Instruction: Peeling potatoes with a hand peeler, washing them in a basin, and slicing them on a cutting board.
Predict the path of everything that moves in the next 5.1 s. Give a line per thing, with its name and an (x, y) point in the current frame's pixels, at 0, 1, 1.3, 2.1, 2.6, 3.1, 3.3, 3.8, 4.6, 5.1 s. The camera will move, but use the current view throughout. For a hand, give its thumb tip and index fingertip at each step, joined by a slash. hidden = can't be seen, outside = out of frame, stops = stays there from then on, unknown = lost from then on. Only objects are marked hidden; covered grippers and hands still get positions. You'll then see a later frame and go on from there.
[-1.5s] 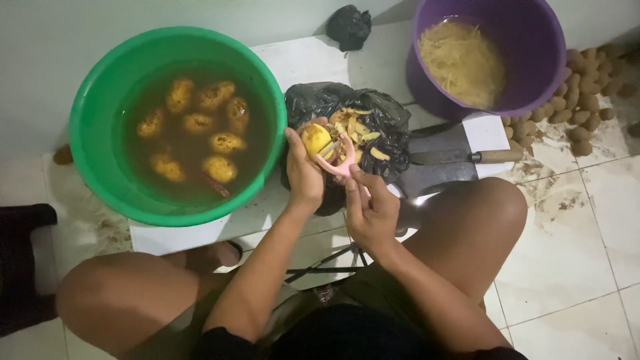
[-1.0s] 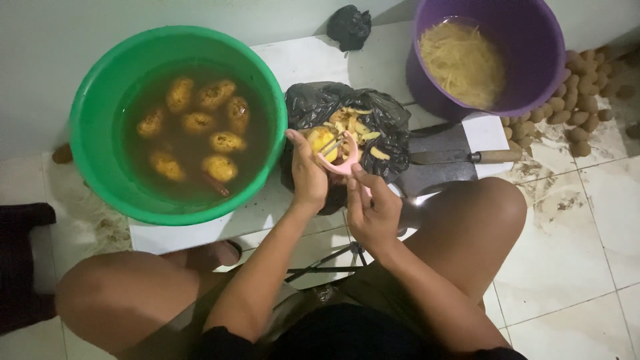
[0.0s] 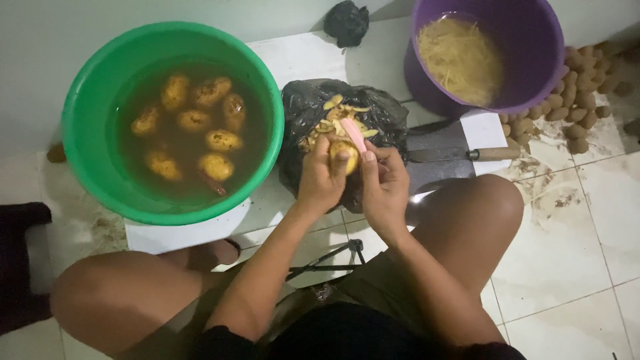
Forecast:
yellow peeled potato: (343, 157) (331, 136) (342, 143) (327, 135) (336, 145) (345, 156) (325, 140) (321, 135) (342, 161) (324, 139)
pink Y-shaped peeler: (361, 146) (355, 159) (361, 156) (353, 163) (353, 159) (363, 141) (362, 148) (348, 167) (354, 151) (354, 160)
left hand: (344, 150)/(342, 146) (352, 161)/(336, 125) (352, 164)/(342, 133) (354, 151)/(330, 128) (343, 157)/(328, 131) (353, 177)/(345, 154) (341, 157)/(326, 133) (346, 151)/(325, 129) (355, 169)/(348, 155) (344, 155)/(328, 126)
right hand: (368, 156)/(360, 157) (358, 169)/(357, 168) (370, 167)/(367, 164) (360, 175)/(356, 175) (362, 167)/(357, 165) (370, 147)/(364, 149) (371, 159)/(366, 162) (354, 177)/(351, 175) (363, 159)/(356, 159) (361, 169)/(359, 170)

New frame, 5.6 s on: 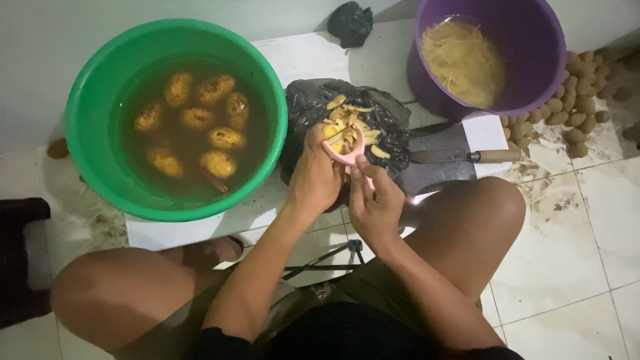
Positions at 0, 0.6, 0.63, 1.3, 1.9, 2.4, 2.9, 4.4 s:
yellow peeled potato: (333, 138) (333, 138) (332, 135) (320, 136) (337, 158) (318, 140) (321, 140) (319, 135)
pink Y-shaped peeler: (354, 159) (373, 146) (373, 146) (348, 168) (352, 156) (353, 164) (342, 170) (346, 171)
left hand: (343, 158)/(327, 130) (349, 147)/(333, 114) (345, 143)/(331, 111) (300, 123)/(331, 124) (328, 139)/(342, 145) (309, 120)/(331, 131) (297, 129)/(318, 131) (298, 107)/(338, 120)
right hand: (357, 169)/(357, 171) (381, 156)/(376, 157) (381, 156)/(376, 157) (355, 179)/(353, 182) (359, 163)/(353, 163) (362, 174)/(360, 178) (347, 180)/(347, 183) (352, 182)/(353, 190)

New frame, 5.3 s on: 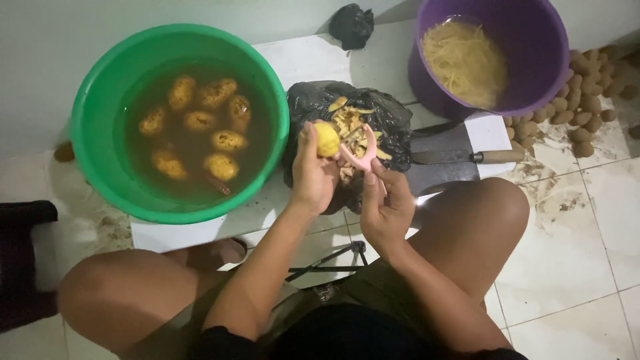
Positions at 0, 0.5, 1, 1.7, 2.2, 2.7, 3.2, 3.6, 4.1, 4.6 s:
yellow peeled potato: (325, 139) (329, 139) (328, 138) (339, 147) (326, 138) (336, 143) (329, 138) (343, 147) (314, 134) (268, 129)
pink Y-shaped peeler: (365, 164) (349, 169) (370, 154) (351, 165) (349, 167) (365, 149) (351, 164) (367, 147) (365, 151) (357, 154)
left hand: (306, 124)/(324, 123) (311, 129)/(328, 132) (314, 119)/(331, 96) (316, 143)/(336, 138) (304, 134)/(320, 124) (317, 138)/(325, 130) (309, 137)/(316, 134) (329, 142)/(338, 139) (296, 115)/(320, 116) (299, 126)/(284, 119)
right hand: (375, 176)/(372, 178) (354, 182)/(355, 183) (377, 164)/(373, 163) (354, 176)/(353, 173) (356, 179)/(353, 177) (373, 161)/(366, 163) (356, 175)/(352, 176) (373, 158)/(367, 159) (372, 161)/(375, 154) (362, 173)/(364, 154)

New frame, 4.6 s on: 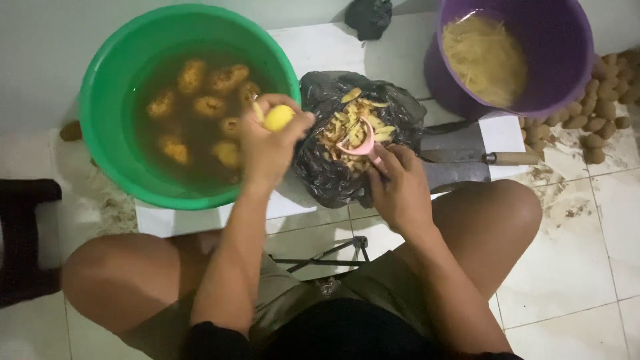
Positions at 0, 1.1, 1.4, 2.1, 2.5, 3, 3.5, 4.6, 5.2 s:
yellow peeled potato: (279, 118) (217, 137) (223, 133) hidden hidden hidden (357, 56) (485, 76) (487, 69)
left hand: (312, 116)/(296, 109) (230, 140)/(215, 126) (231, 141)/(228, 118) (207, 148)/(206, 134) (202, 144)/(197, 121) (213, 143)/(202, 113) (204, 124)/(176, 123) (199, 121)/(188, 118) (201, 121)/(189, 118)
right hand: (372, 168)/(376, 149) (346, 181)/(346, 167) (295, 183)/(289, 173) (213, 133)/(224, 133) (218, 143)/(229, 138) (215, 123)/(216, 108) (350, 48)/(345, 43) (483, 88)/(475, 72) (491, 90)/(474, 66)

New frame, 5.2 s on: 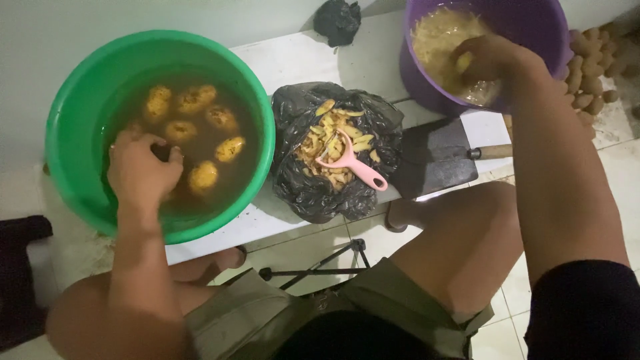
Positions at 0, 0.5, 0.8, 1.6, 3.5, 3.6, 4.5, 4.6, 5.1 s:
yellow peeled potato: (464, 63) (466, 62) (467, 61) hidden hidden hidden (463, 65) (471, 50) (502, 38)
right hand: (469, 84)/(451, 61) (465, 71)/(473, 82) (463, 75)/(459, 63) (458, 72)/(469, 84) (444, 68)/(443, 77) (451, 58)/(451, 73) (460, 76)/(449, 66) (472, 64)/(464, 41) (495, 60)/(498, 18)

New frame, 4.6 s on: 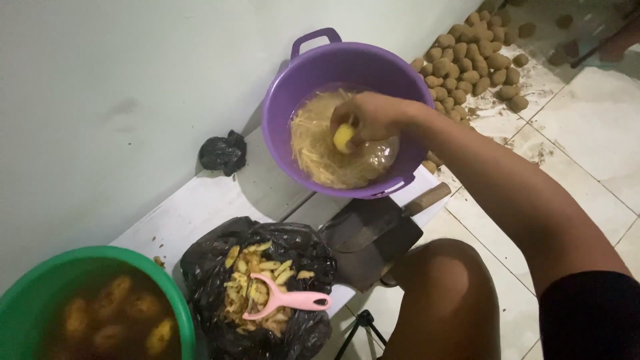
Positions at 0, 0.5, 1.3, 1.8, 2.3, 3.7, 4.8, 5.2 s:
yellow peeled potato: (344, 138) (350, 140) (318, 189) (224, 353) (235, 339) (217, 321) (230, 322) (226, 307)
pink Y-shaped peeler: (280, 299) (280, 299) (280, 299) (280, 299) (280, 299) (266, 315) (270, 312) (264, 339)
left hand: (115, 340)/(97, 331) (127, 359)/(107, 350) outside/(109, 359) outside (215, 338)/(229, 299) (198, 333)/(211, 297) (210, 338)/(220, 302) (202, 324)/(220, 305)
right hand: (351, 149)/(334, 132) (357, 158)/(334, 128) (317, 205)/(317, 178) outside/(222, 327) outside/(244, 340) (283, 342)/(262, 317) (286, 346)/(268, 318) outside/(265, 354)

